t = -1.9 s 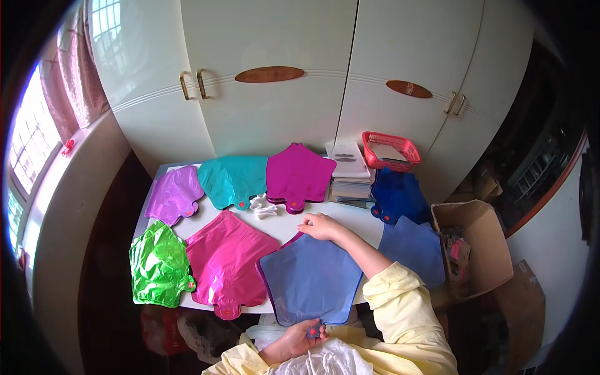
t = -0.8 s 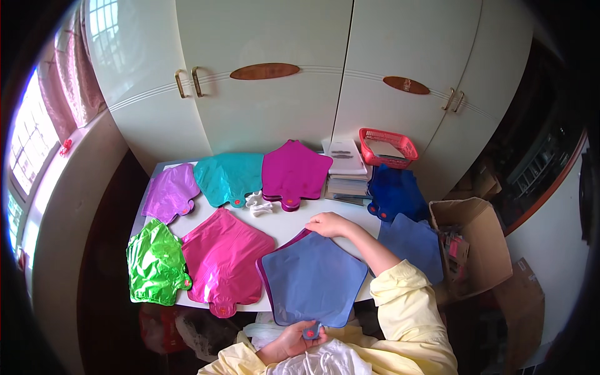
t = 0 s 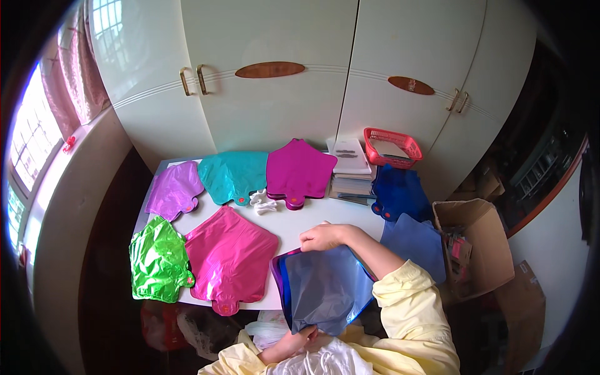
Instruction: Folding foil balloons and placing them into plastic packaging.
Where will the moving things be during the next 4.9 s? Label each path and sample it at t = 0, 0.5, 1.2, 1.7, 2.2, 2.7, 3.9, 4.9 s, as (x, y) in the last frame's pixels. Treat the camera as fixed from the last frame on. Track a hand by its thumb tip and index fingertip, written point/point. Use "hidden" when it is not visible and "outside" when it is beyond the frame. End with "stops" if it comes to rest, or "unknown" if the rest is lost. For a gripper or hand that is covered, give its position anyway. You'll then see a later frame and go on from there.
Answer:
stack of blue and pink star foil balloons: (322, 286) (321, 280) (322, 275) (322, 268) (322, 267) (322, 262) (325, 254) (327, 254)
left hand: (313, 326)/(312, 336) (312, 319)/(324, 324) (319, 310)/(324, 317) (319, 306)/(325, 314) (321, 307)/(327, 316) (327, 298)/(334, 308) (299, 263)/(287, 263) (297, 263)/(288, 265)
right hand: (303, 249)/(303, 248) (322, 227)/(328, 232) (322, 224)/(328, 226) (315, 277)/(317, 263) (316, 276)/(314, 259) (317, 270)/(319, 250) (317, 256)/(315, 239) (312, 242)/(316, 220)

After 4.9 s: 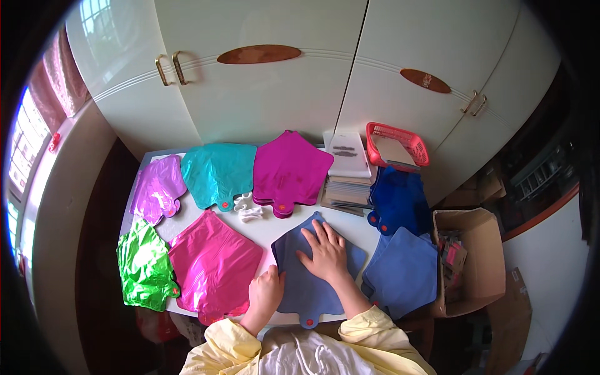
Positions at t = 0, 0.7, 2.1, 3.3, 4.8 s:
left hand: (284, 274)/(274, 276) (286, 269)/(277, 270) (300, 269)/(300, 260) (304, 275)/(304, 252) (295, 267)/(299, 247)
right hand: (301, 251)/(306, 229) (301, 252)/(297, 239) (313, 244)/(315, 243) (316, 244)/(320, 239) (310, 276)/(315, 255)

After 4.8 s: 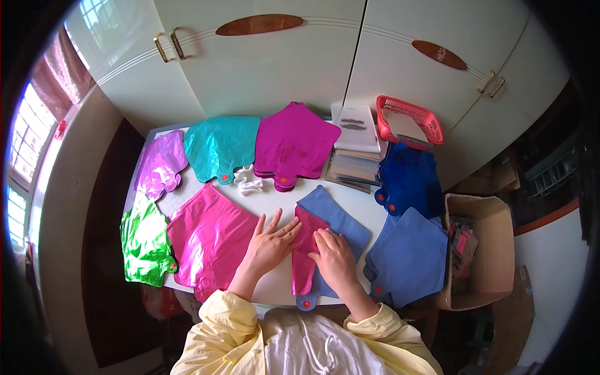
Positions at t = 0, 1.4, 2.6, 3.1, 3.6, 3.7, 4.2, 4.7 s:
stack of blue and pink star foil balloons: (323, 247) (322, 246) (317, 249) (315, 249) (314, 249) stops
left hand: (295, 245)/(301, 223) (300, 230)/(300, 206) (294, 271)/(286, 214) (298, 285)/(310, 231) (299, 287)/(312, 232) (300, 286)/(311, 231) stops
right hand: (311, 255)/(317, 233) (305, 278)/(318, 233) unknown

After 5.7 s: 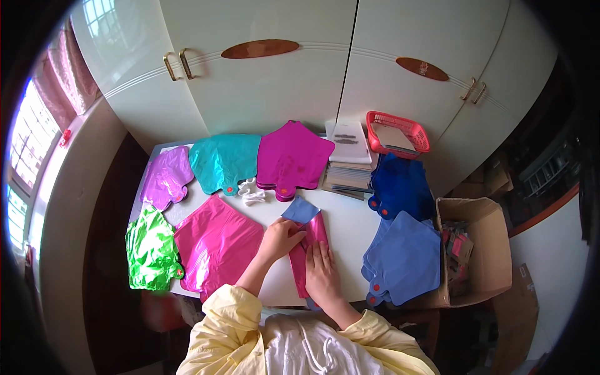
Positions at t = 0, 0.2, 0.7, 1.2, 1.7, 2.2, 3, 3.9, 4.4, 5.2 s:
left hand: (301, 233)/(296, 232) (299, 234)/(293, 232) (293, 236)/(289, 233) (293, 235)/(288, 232) (293, 236)/(288, 233) (318, 254)/(320, 244) (312, 229)/(315, 211) stops
right hand: (310, 266)/(312, 247) (309, 265)/(311, 247) (306, 268)/(308, 251) (305, 269)/(306, 252) (304, 271)/(306, 253) (304, 271)/(306, 256) (305, 274)/(304, 255) (325, 221)/(322, 211) (321, 228)/(322, 213) (316, 262)/(319, 242)

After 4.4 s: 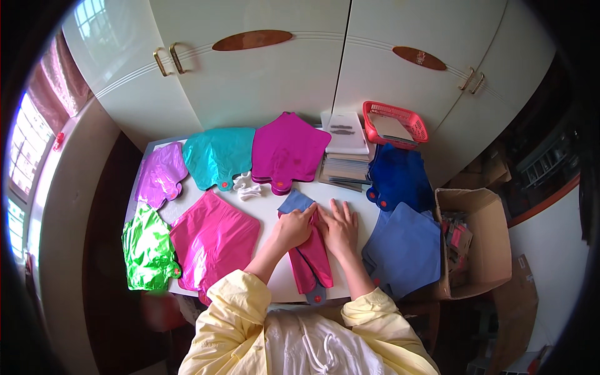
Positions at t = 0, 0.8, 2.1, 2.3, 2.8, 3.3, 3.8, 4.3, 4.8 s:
left hand: (308, 223)/(313, 203) (308, 223)/(313, 203) (310, 227)/(304, 208) (312, 227)/(305, 207) (300, 229)/(288, 221) (297, 227)/(290, 223) (316, 250)/(320, 238) (315, 224)/(312, 212) (308, 208)/(307, 194)
right hand: (319, 222)/(319, 206) (314, 256)/(317, 236) (319, 284)/(321, 263) (317, 275)/(320, 265) (316, 270)/(315, 262) (313, 270)/(309, 254) stops

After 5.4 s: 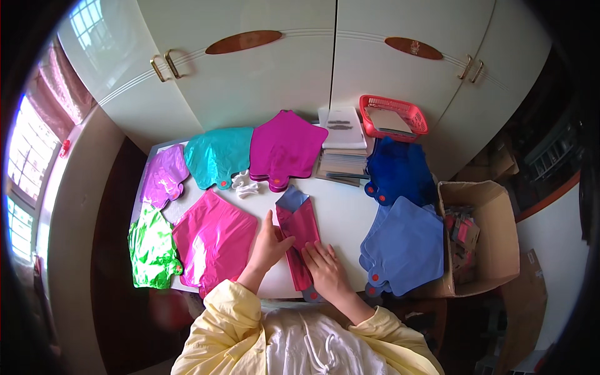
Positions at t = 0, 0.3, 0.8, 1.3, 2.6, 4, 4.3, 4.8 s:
left hand: (294, 239)/(270, 211) (296, 250)/(282, 234) (296, 250)/(282, 247) (296, 251)/(284, 247) (298, 252)/(287, 248) (299, 296)/(301, 275) (283, 256)/(284, 240) (283, 219)/(271, 201)

